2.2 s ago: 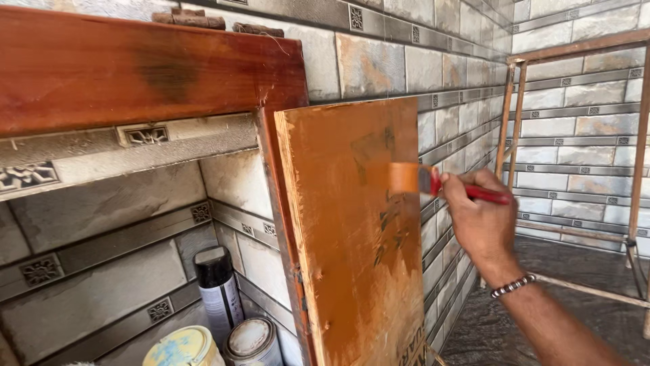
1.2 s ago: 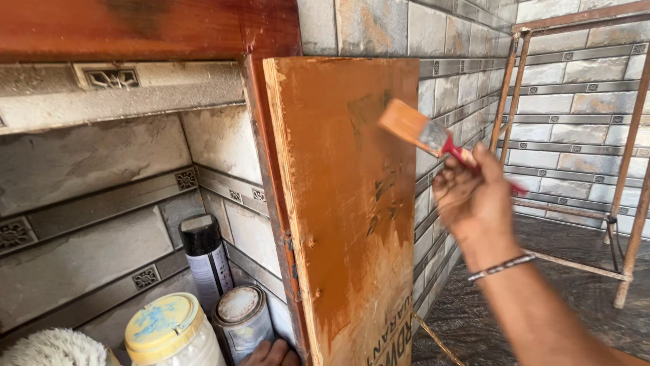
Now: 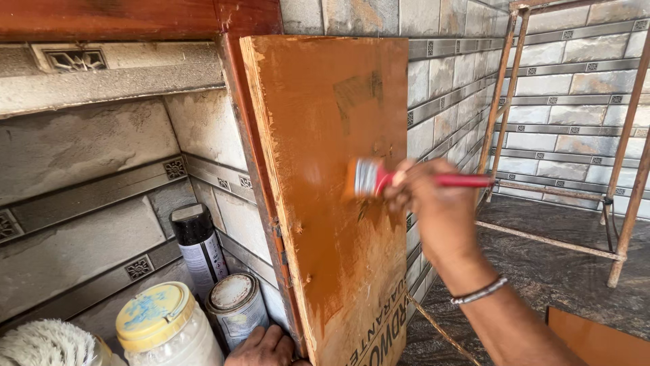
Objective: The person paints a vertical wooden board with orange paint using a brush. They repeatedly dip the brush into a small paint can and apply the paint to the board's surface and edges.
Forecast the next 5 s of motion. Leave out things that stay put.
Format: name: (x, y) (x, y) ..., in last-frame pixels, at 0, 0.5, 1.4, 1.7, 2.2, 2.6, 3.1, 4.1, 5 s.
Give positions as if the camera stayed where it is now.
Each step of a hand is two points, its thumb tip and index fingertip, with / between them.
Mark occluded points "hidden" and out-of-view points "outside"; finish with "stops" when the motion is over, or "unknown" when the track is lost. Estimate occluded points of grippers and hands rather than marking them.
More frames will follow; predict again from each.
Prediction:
red-handled paintbrush: (396, 180) (429, 222) (455, 140) (440, 245) (439, 249) outside outside outside outside
left hand: (313, 359)/(296, 338) (317, 364)/(297, 339) (317, 363)/(298, 339) (314, 362)/(297, 341) outside/(295, 341) outside/(285, 356) stops
right hand: (416, 179)/(413, 189) (435, 215)/(435, 224) (472, 155)/(464, 161) (448, 236)/(443, 242) (448, 239)/(446, 239) outside outside outside outside

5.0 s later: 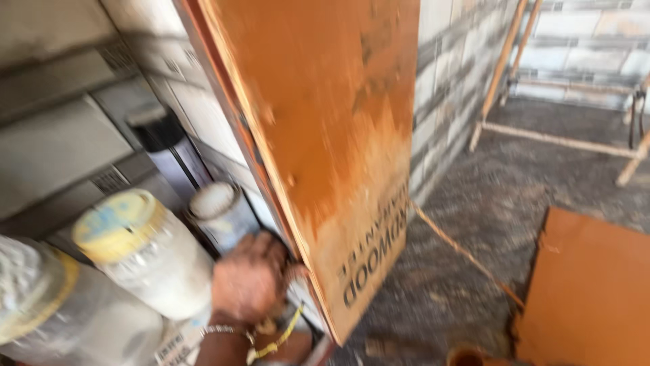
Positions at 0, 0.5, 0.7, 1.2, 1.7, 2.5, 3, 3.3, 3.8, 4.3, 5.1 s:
red-handled paintbrush: (494, 327) (484, 302) (462, 230) (461, 61) (446, 6) (456, 10) (437, 48) (433, 79) (444, 34) (451, 125) (444, 88)
left hand: (305, 266)/(276, 259) (309, 269)/(287, 253) (308, 271)/(286, 252) (310, 268)/(285, 254) (312, 265)/(288, 249) (309, 255)/(292, 243) (295, 241)/(295, 232) (296, 240)/(299, 234) (296, 252)/(293, 240) (308, 259)/(293, 243) (300, 258)/(290, 245)
right hand: (516, 319)/(517, 327) (499, 260)/(494, 268) (485, 217)/(479, 226) (481, 56)/(470, 70) (469, 13)/(460, 23) (477, 14)/(468, 27) (454, 32)/(445, 40) (460, 76)/(449, 78) (463, 37)/(460, 43) (454, 118)/(450, 122) (455, 73)/(452, 75)

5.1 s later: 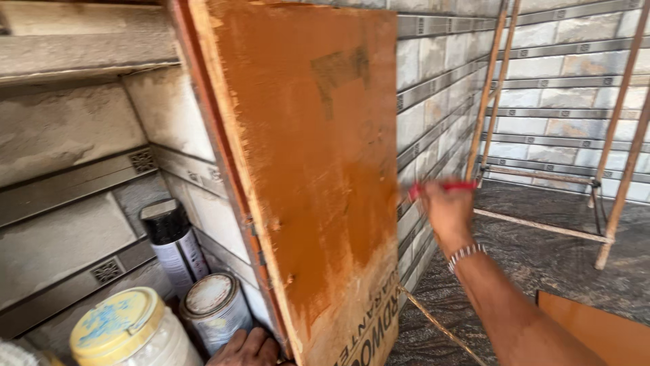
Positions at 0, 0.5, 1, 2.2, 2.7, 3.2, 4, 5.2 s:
red-handled paintbrush: (421, 190) (425, 266) (391, 264) (405, 216) (363, 328) outside outside (395, 362)
left hand: (287, 356)/(277, 339) (294, 357)/(278, 342) outside/(273, 352) outside/(272, 357) outside/(270, 359) outside/(268, 360) outside/(265, 360) outside/(262, 364)
right hand: (429, 179)/(427, 180) (420, 256)/(416, 260) (407, 268)/(405, 270) (410, 224)/(407, 232) (364, 333)/(366, 343) outside outside (388, 343)/(387, 341)

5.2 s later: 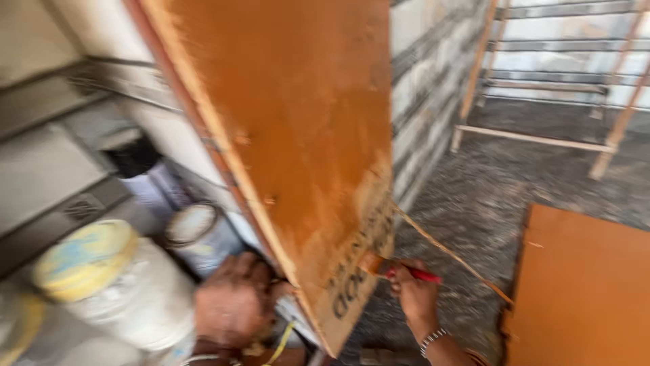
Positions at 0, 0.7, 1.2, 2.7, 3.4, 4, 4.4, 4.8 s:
red-handled paintbrush: (394, 270) (411, 274) (395, 233) outside outside outside outside outside
left hand: (291, 283)/(265, 282) (278, 285)/(262, 271) (289, 282)/(262, 281) (296, 286)/(262, 280) stops
right hand: (387, 254)/(386, 253) (400, 268)/(397, 266) (405, 229)/(401, 229) outside outside outside outside outside

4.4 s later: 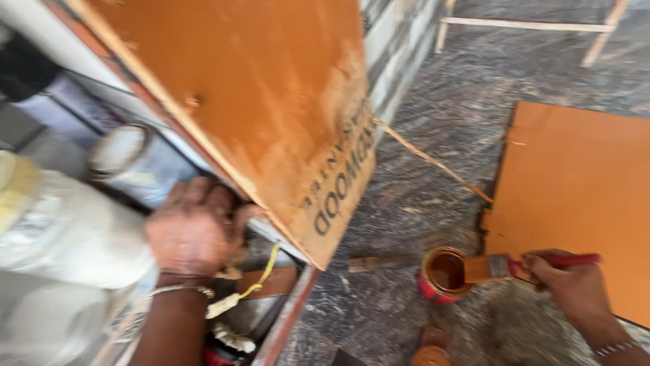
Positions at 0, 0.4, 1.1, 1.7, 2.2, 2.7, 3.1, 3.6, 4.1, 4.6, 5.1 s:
red-handled paintbrush: (518, 267) (521, 271) (500, 266) (350, 228) (355, 247) (339, 223) (338, 194) (355, 233) (333, 190) (319, 195) (328, 162)
right hand: (526, 253)/(521, 255) (524, 253)/(521, 259) (510, 251)/(506, 251) (355, 220)/(351, 222) (360, 238)/(355, 239) (356, 228)/(352, 230) (352, 194)/(349, 193) (356, 225)/(357, 228) (350, 198)/(356, 195) (331, 212)/(331, 201) (339, 162)/(333, 166)

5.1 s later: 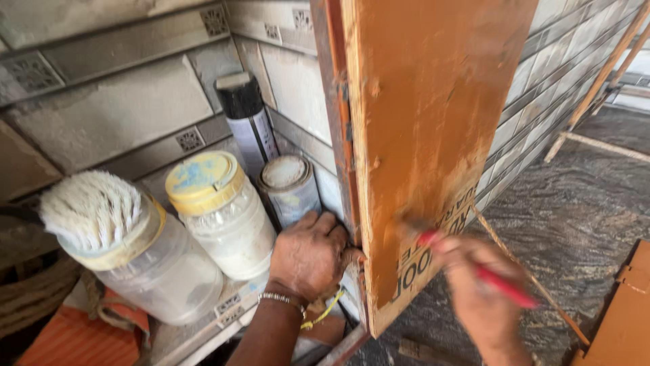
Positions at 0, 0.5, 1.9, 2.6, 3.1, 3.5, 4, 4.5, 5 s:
red-handled paintbrush: (439, 242) (432, 314) (438, 302) (442, 295) (487, 220) (438, 286) (416, 282) (421, 280) (456, 273)
right hand: (451, 247)/(441, 248) (429, 309)/(427, 307) (445, 294)/(437, 294) (452, 296)/(445, 295) (505, 235)/(492, 233) (446, 281)/(436, 282) (431, 288)/(427, 281) (434, 280)/(432, 271) (448, 286)/(452, 269)

